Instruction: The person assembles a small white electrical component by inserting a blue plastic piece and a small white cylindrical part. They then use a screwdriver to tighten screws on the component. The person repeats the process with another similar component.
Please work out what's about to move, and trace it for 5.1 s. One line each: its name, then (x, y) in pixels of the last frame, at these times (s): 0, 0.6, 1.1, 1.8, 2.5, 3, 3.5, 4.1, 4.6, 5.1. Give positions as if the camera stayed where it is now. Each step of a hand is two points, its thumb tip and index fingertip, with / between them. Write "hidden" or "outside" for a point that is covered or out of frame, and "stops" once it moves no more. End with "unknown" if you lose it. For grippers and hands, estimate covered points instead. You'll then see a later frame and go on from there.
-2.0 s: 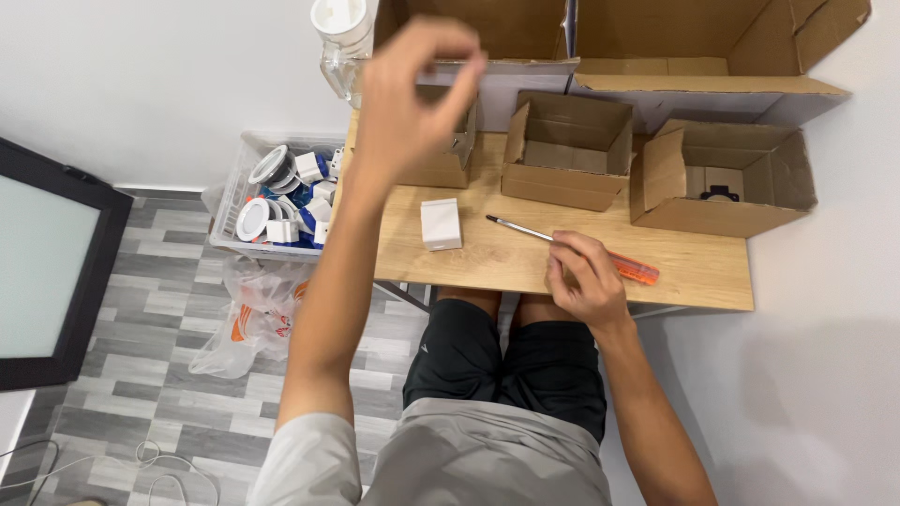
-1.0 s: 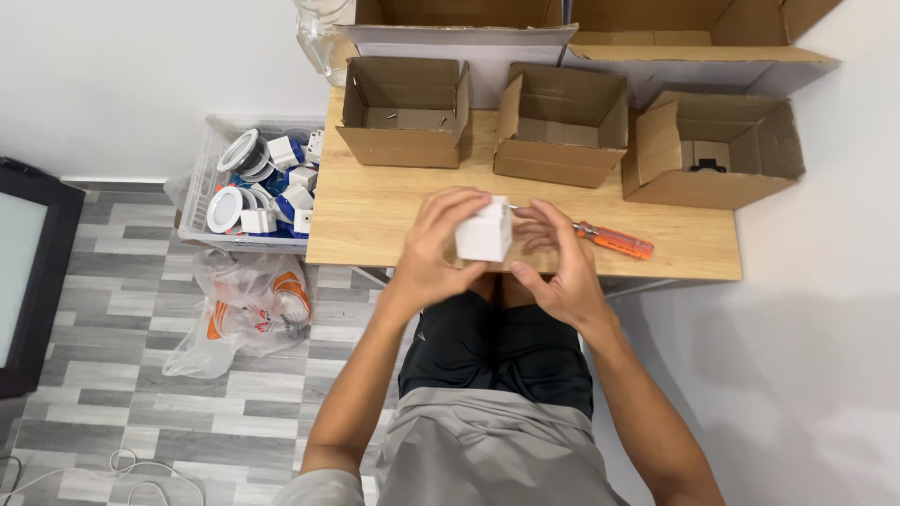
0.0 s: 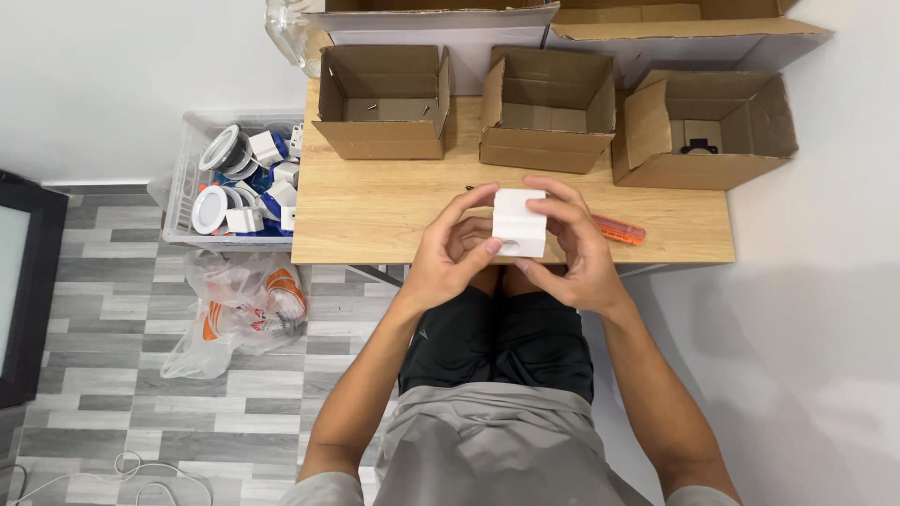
left hand: (500, 243)/(496, 183) (506, 250)/(494, 189) (500, 237)/(493, 176) (504, 254)/(487, 176) (505, 249)/(503, 195) (515, 264)/(507, 195) (520, 263)/(512, 184) (520, 274)/(513, 202) (523, 277)/(507, 179) (519, 254)/(512, 180)
right hand: (514, 260)/(528, 201) (521, 236)/(537, 171) (511, 244)/(531, 183) (551, 232)/(543, 185) (531, 257)/(552, 192) (514, 262)/(539, 200) (510, 249)/(514, 222) (533, 259)/(544, 183) (510, 260)/(542, 194) (511, 250)/(522, 206)

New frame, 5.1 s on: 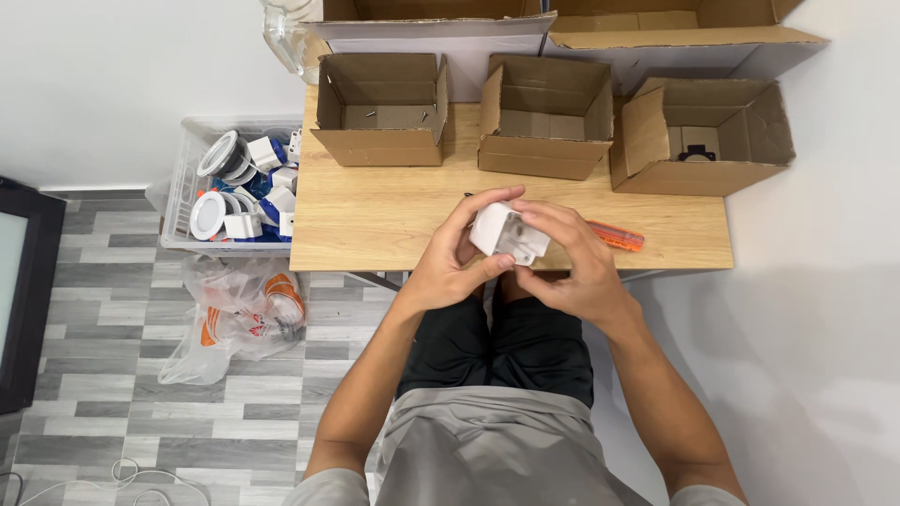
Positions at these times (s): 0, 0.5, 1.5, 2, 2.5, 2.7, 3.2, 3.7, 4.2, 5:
white plastic housing: (509, 233) (508, 231) outside outside (691, 23) (654, 26) stops
white and blue socket: (245, 226) (245, 226) (245, 226) (245, 226) (245, 226) (245, 226) (245, 226) (245, 226) (222, 215) (162, 186)
left hand: (517, 260)/(510, 186) (476, 236)/(504, 188) (465, 218)/(477, 196) (462, 214)/(472, 198) (463, 216)/(472, 199) (463, 216)/(472, 197) (452, 250)/(459, 226) (189, 185)/(185, 183) (257, 216)/(227, 209) (120, 183)/(154, 170)
right hand: (510, 256)/(520, 213) (507, 257)/(530, 207) (657, 24)/outside outside (728, 17)/(738, 15) outside (483, 236)/(486, 227) (466, 256)/(468, 251) stops

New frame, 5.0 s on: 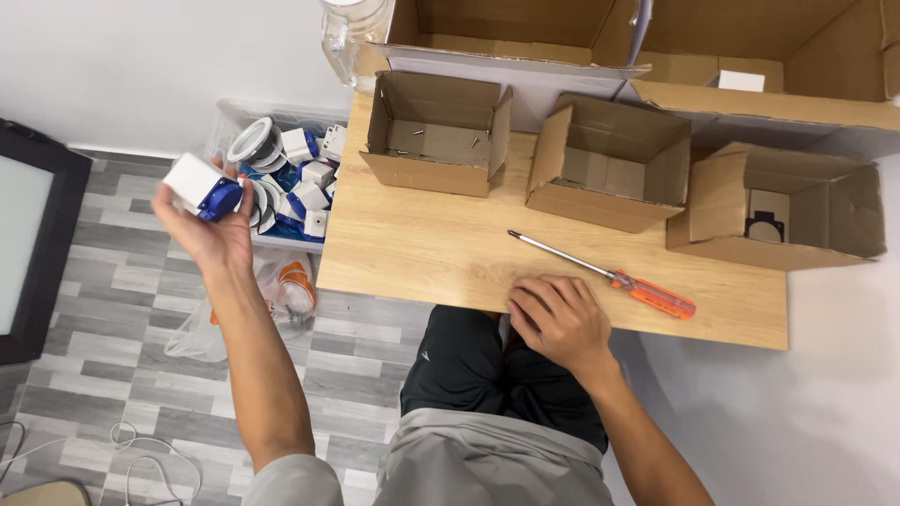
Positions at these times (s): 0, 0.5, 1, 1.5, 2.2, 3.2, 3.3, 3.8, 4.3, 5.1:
white and blue socket: (204, 190) (450, 234) (538, 277) stops
left hand: (162, 181)/(195, 166) (479, 264)/(442, 197) (556, 302)/(553, 253) stops
right hand: (511, 296)/(512, 294) (522, 307)/(522, 302) (559, 287)/(564, 274) (542, 271)/(544, 273) (545, 279)/(550, 263) (557, 284)/(547, 273) (552, 286)/(546, 269) (558, 284)/(543, 277) (545, 279)/(538, 274) (553, 284)/(544, 277)

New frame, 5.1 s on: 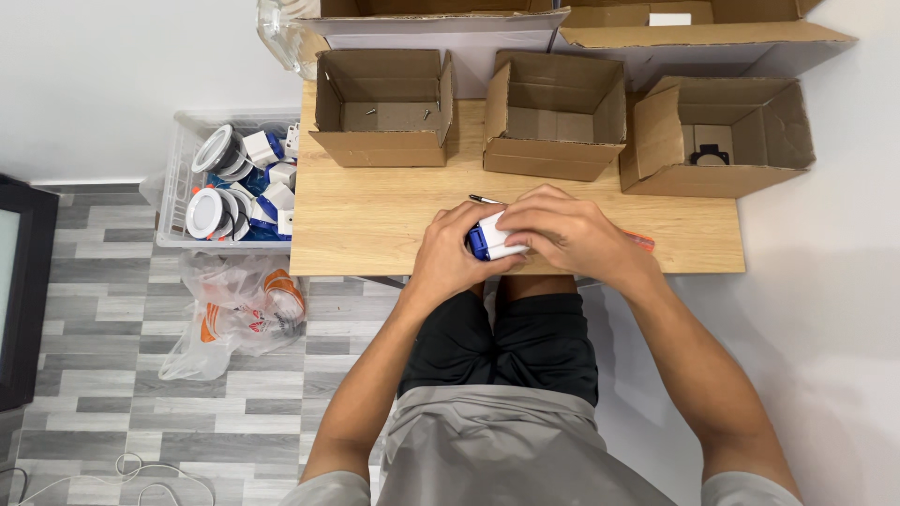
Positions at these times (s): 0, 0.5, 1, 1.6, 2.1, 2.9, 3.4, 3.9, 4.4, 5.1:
orange-handled screwdriver: (633, 240) (633, 240) (633, 240) (633, 240) (633, 240) (633, 240) (633, 240) (633, 240) (579, 227) (651, 262)
small white cylindrical cap: hidden hidden (550, 194) (566, 163) (580, 140) (625, 100) (594, 112) (549, 116) (509, 120) (509, 120)
left hand: (516, 260)/(507, 209) (517, 261)/(508, 209) (517, 261)/(508, 209) (518, 262)/(508, 209) (518, 262)/(509, 209) (519, 263)/(506, 211) (521, 262)/(505, 211) (515, 263)/(516, 204) (495, 260)/(528, 228) (519, 256)/(489, 198)
right hand: (509, 237)/(498, 232) (516, 234)/(501, 220) (536, 203)/(539, 184) (549, 175)/(568, 152) (559, 151)/(580, 134) (638, 104)/(626, 81) (576, 117)/(598, 106) (634, 173)/(621, 158) (584, 251)/(597, 223) (698, 289)/(707, 281)

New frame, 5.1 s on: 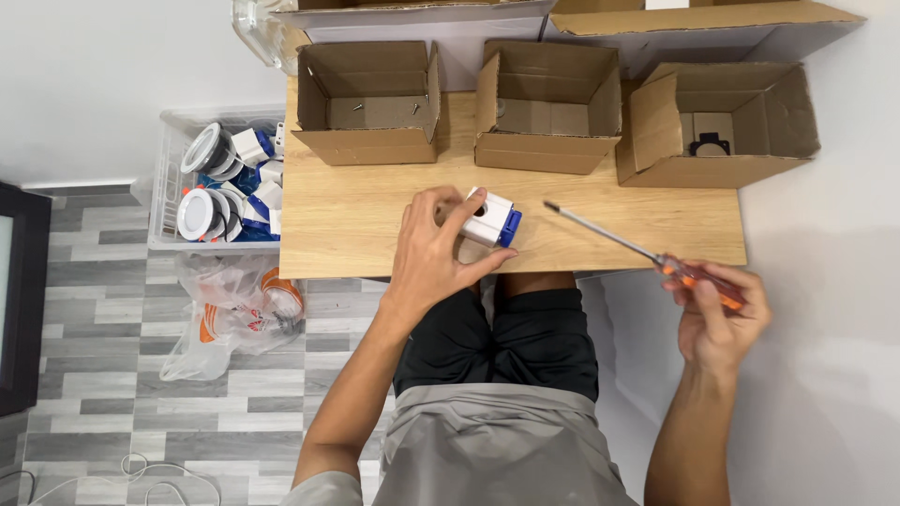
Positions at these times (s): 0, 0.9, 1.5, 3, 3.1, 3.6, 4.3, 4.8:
orange-handled screwdriver: (650, 257) (626, 272) (621, 271) (618, 262) stops
left hand: (513, 252)/(481, 193) (516, 248)/(507, 203) stops
right hand: (699, 280)/(708, 272) (682, 289)/(690, 286) (685, 273)/(662, 281) (668, 272)/(665, 261) (666, 277)/(673, 262) (666, 275)/(662, 252) (668, 275)/(675, 266) (676, 266)/(661, 260)

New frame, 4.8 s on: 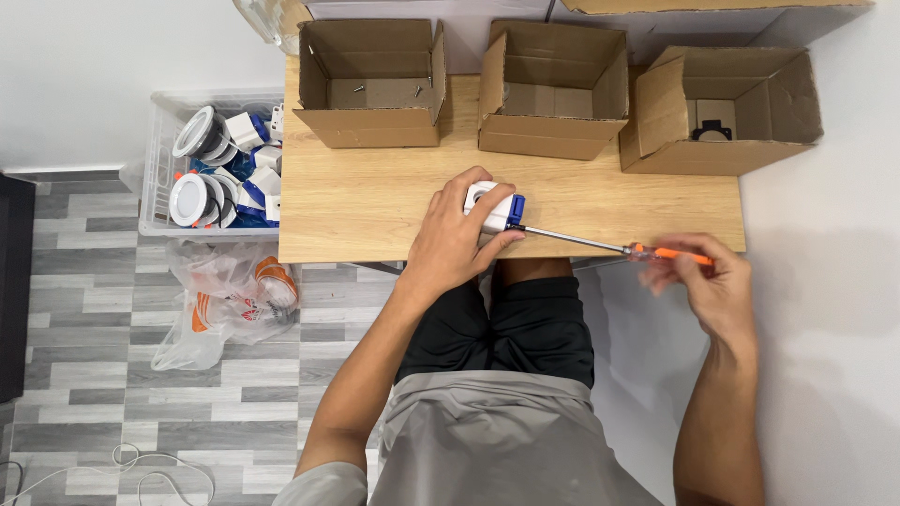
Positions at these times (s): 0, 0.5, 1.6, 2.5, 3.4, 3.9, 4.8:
right hand: (678, 253)/(663, 248) (667, 266)/(676, 253) (666, 274)/(688, 257) (684, 271)/(688, 255) (679, 256)/(654, 267) (673, 275)/(688, 273) (670, 283)/(695, 268)

